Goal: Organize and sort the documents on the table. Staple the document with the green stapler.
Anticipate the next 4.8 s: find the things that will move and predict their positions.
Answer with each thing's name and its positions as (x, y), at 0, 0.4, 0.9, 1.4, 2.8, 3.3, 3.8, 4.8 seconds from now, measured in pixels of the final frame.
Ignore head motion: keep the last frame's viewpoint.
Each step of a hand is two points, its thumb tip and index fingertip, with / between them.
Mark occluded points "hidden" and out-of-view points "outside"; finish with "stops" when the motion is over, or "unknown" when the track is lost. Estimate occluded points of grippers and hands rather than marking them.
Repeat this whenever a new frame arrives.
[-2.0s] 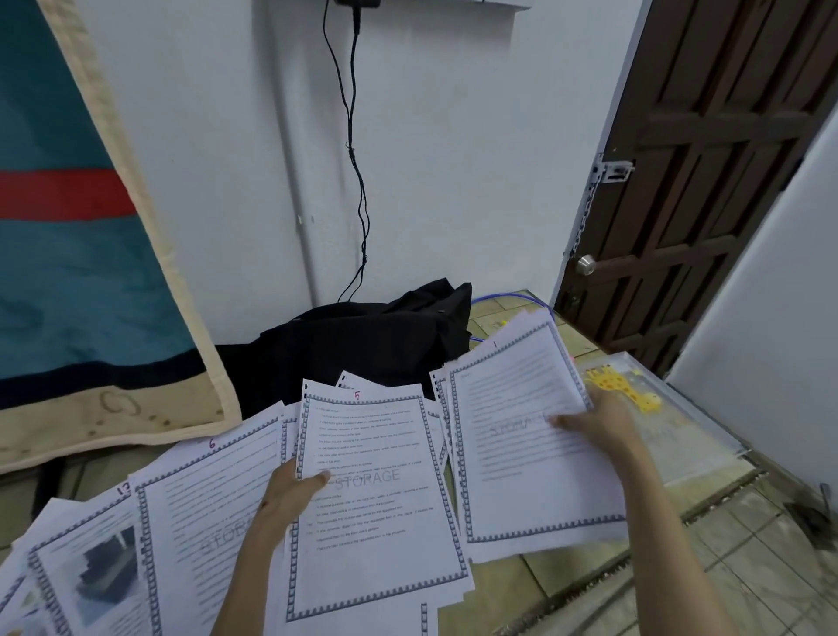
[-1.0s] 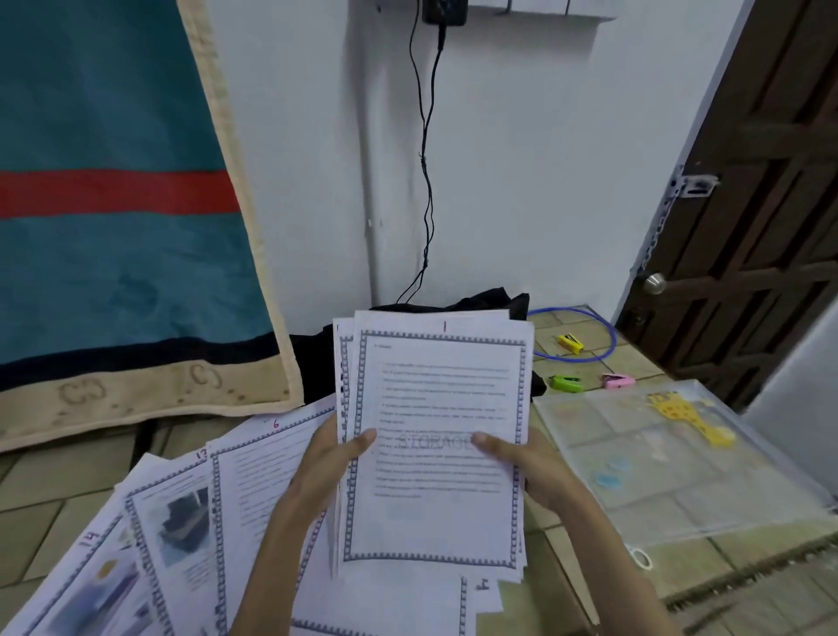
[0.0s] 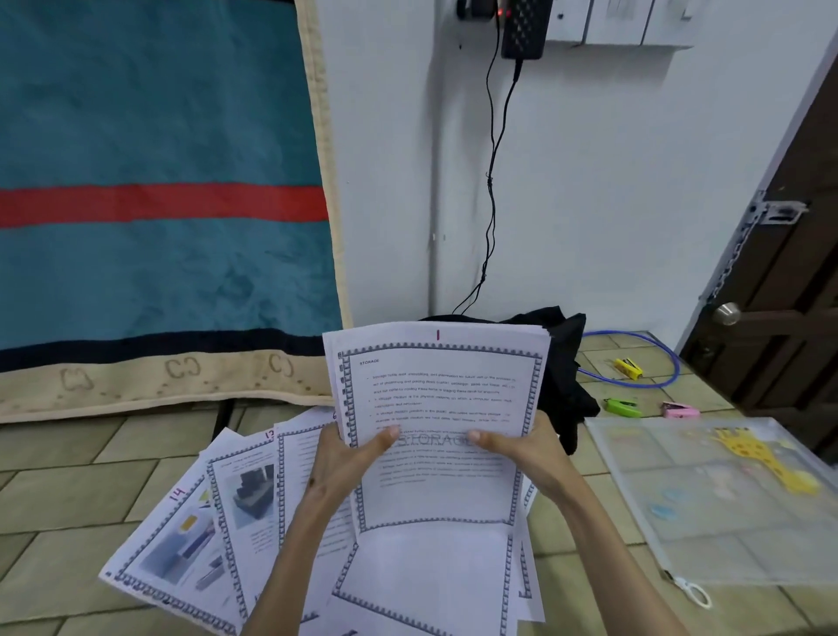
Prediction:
stack of bordered pages numbered 1: (436, 430) (432, 437) (429, 433) (516, 451) (558, 498) (555, 495) (555, 497) (561, 492)
green stapler: (622, 408) (622, 408) (622, 408) (622, 408) (646, 363) (548, 346) (541, 344) (528, 349)
left hand: (401, 427)/(390, 409) (402, 452)/(380, 437) (405, 463)/(383, 451) (475, 371)/(464, 370) (533, 422)/(531, 420) (535, 417)/(540, 411) (539, 419)/(537, 415) (535, 419)/(528, 436)
right hand: (468, 438)/(472, 412) (462, 455)/(469, 423) (460, 454)/(466, 430) (545, 450)/(547, 426) (649, 358)/(635, 353) (557, 313)/(548, 335) (554, 322)/(528, 340) (542, 327)/(522, 362)

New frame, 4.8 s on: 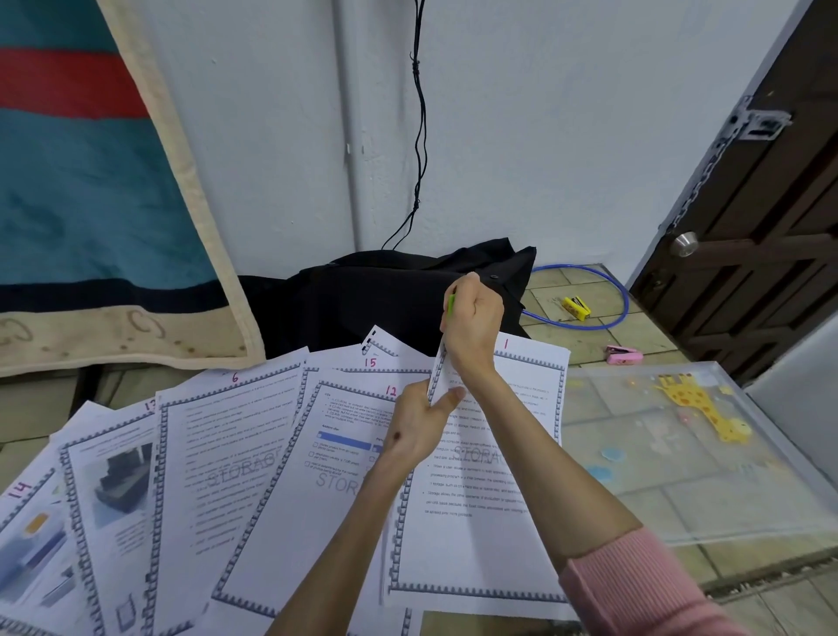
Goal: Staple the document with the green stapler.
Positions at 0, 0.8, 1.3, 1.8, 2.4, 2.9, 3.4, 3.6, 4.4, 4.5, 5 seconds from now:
stack of bordered pages numbered 1: (484, 466) (490, 466) (490, 483) (489, 496) (484, 494) (481, 493) (455, 482) (453, 481) (453, 484) (452, 481) (468, 486)
green stapler: (452, 304) (450, 306) (441, 315) (472, 326) (458, 328) (460, 303) (460, 373) (462, 384) (459, 394) (454, 386) (449, 322)
left hand: (461, 383)/(453, 403) (464, 387)/(461, 404) (461, 397)/(461, 403) (459, 407)/(461, 399) (461, 406)/(465, 397) (454, 410)/(454, 405) (414, 410)/(407, 409) (412, 410)/(407, 408) (412, 413)/(406, 413) (412, 411)/(407, 412) (444, 403)/(445, 396)
right hand: (471, 275)/(447, 318) (470, 278)/(457, 318) (455, 274)/(435, 321) (464, 346)/(444, 327) (448, 344)/(443, 323) (450, 332)/(444, 297) (459, 388)/(450, 353) (464, 400)/(453, 366) (461, 413)/(447, 381) (446, 404)/(450, 373) (444, 337)/(440, 309)

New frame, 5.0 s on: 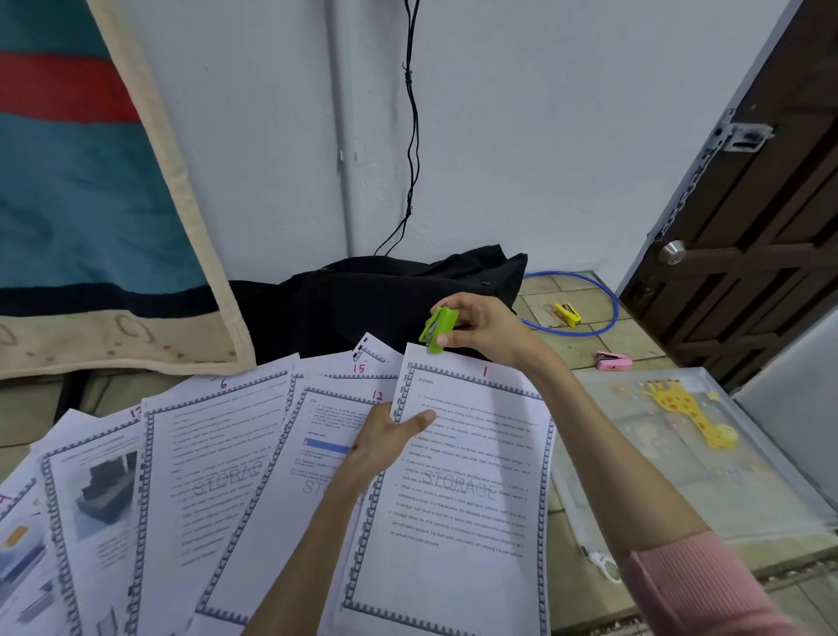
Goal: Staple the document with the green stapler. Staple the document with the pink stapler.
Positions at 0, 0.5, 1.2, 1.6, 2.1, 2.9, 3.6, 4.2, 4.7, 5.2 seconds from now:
stack of bordered pages numbered 1: (458, 492) (465, 482) (467, 480) (474, 466) (472, 465) (488, 475) (485, 489) (487, 492) (488, 486) (494, 490)
green stapler: (440, 328) (431, 333) (464, 306) (540, 350) stops
pink stapler: (614, 362) (614, 362) (614, 362) (614, 362) (607, 357) (512, 305) (455, 336) (448, 352) (446, 351) (476, 333)
left hand: (435, 409)/(436, 402) (441, 398)/(443, 393) (440, 405)/(440, 400) (436, 402)/(434, 399) (433, 404)/(426, 400) (447, 402)/(444, 401) (451, 406)/(451, 399) (458, 407)/(457, 405) stops
right hand: (435, 342)/(431, 315) (427, 342)/(420, 328) (458, 316)/(457, 290) (545, 358)/(545, 343) (607, 359)/(609, 334) (508, 283)/(508, 306) (453, 271)/(448, 324) (460, 270)/(438, 339) (448, 269)/(436, 336) (417, 291)/(445, 333)

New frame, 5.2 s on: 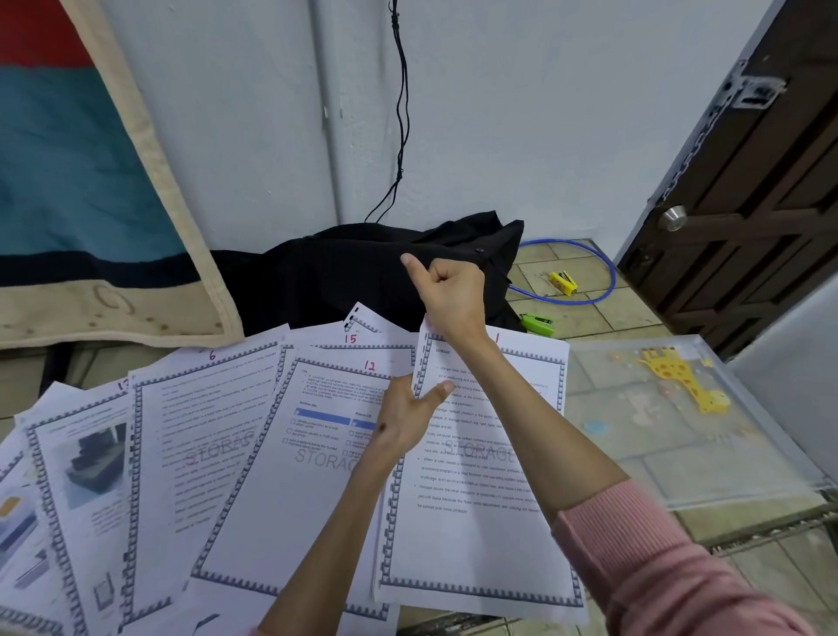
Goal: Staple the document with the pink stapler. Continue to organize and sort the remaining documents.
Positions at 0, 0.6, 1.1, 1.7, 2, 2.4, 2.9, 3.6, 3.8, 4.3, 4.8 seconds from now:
stack of bordered pages numbered 1: (484, 456) (483, 455) (487, 438) (525, 407) (642, 380) (666, 421) (653, 444) (473, 503) stops
pink stapler: (467, 299) (498, 282) (537, 334) (528, 336) (523, 338) stops
text page numbered 6: (204, 459) (204, 459) (204, 459) (204, 459) (204, 459) (204, 459) (204, 459) (204, 459) (207, 470) (75, 515) (112, 564)
page 12 with blue table: (308, 466) (308, 466) (308, 466) (308, 466) (308, 466) (308, 466) (308, 466) (308, 466) (340, 486) (367, 481) (379, 471)
page 13 with device photos: (81, 492) (81, 492) (81, 492) (81, 492) (81, 492) (81, 492) (81, 492) (81, 492) (81, 492) (240, 455) (39, 460)
left hand: (451, 379)/(451, 377) (440, 381)/(440, 373) (415, 372)/(408, 369) (426, 340)/(426, 334) (534, 372)/(534, 361) (566, 421)/(570, 405) (498, 401)/(483, 376) (202, 461)/(195, 435) (169, 456)/(123, 458) (3, 508)/outside (28, 469)/(126, 449)
right hand: (407, 256)/(436, 301) (555, 255)/(507, 275) (525, 333)/(526, 324) (538, 381)/(523, 377) (666, 403)/(659, 383) (671, 427)/(682, 403) (579, 395)/(591, 370) (308, 478)/(324, 416) (311, 475)/(327, 419) (312, 476)/(336, 423) (228, 461)/(251, 438)

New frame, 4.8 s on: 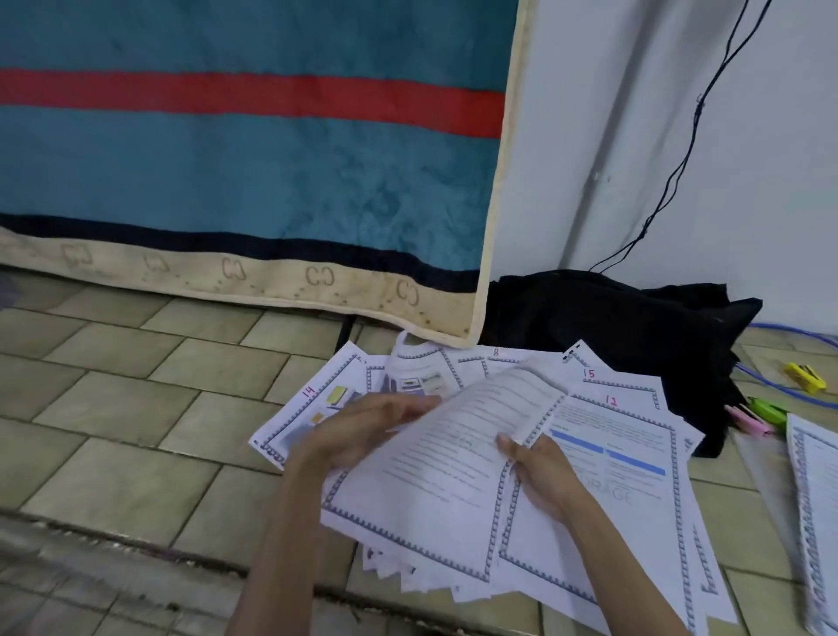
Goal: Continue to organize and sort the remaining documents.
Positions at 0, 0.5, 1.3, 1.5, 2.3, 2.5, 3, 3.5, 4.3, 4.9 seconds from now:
text page numbered 6: (439, 479) (422, 500) (445, 446) (435, 431) (423, 437) (421, 438) (427, 438) (413, 437) stops
text page numbered 7: hidden hidden hidden hidden hidden hidden hidden (543, 454) (572, 452) (671, 398)
page 12 with blue table: (602, 505) (602, 505) (602, 505) (602, 505) (674, 513) (717, 530) (743, 548) stops
page 13 with device photos: (419, 387) (391, 402) (317, 429) stops
bordered page numbered 15: (592, 383) (592, 383) (592, 383) (592, 383) (592, 383) (668, 398) (742, 403) stops
left hand: (425, 390)/(439, 400) (363, 407)/(353, 418) (402, 365)/(405, 376) (394, 413)/(393, 393) (383, 427)/(373, 410) (380, 430)/(369, 415) (387, 422)/(379, 414) (372, 420)/(365, 413) (372, 421)/(366, 418) (372, 421)/(372, 416)
right hand: (488, 437)/(486, 428) (492, 460)/(494, 441) (499, 419)/(493, 425) (511, 423)/(504, 416) (750, 504)/(756, 493) (794, 519)/(817, 491) (553, 432)/(558, 408) (535, 432)/(567, 414) (623, 434)/(621, 423) (736, 439)/(746, 433)

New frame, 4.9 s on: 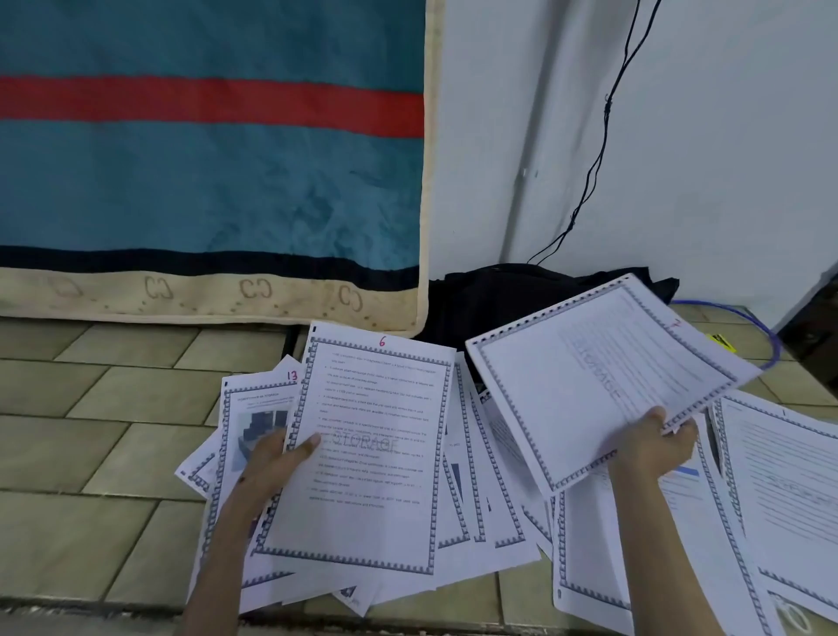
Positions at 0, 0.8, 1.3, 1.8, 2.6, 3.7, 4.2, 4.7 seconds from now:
text page numbered 6: (363, 449) (363, 437) (369, 442) (319, 410) (352, 435) (402, 458) (465, 431) (473, 467)
text page numbered 7: (605, 378) (541, 404) (476, 464) (380, 520) (387, 552) (329, 385) (384, 374) (419, 385)
page 8 with memory card pictures: (461, 452) hidden hidden (444, 403) (484, 448) (560, 448) (573, 465) (575, 454)
left hand: (320, 434)/(321, 428) (317, 429)/(318, 427) (327, 428)/(328, 419) (300, 433)/(300, 415) (318, 444)/(313, 427) (349, 429)/(354, 409) (409, 395)/(401, 389) (428, 413)/(408, 399)
right hand: (661, 409)/(670, 403) (597, 405)/(592, 398) (491, 420)/(478, 412) (414, 393)/(385, 436) (550, 436)/(542, 419) (623, 432)/(604, 414) (565, 425)/(561, 425) (594, 440)/(582, 413)

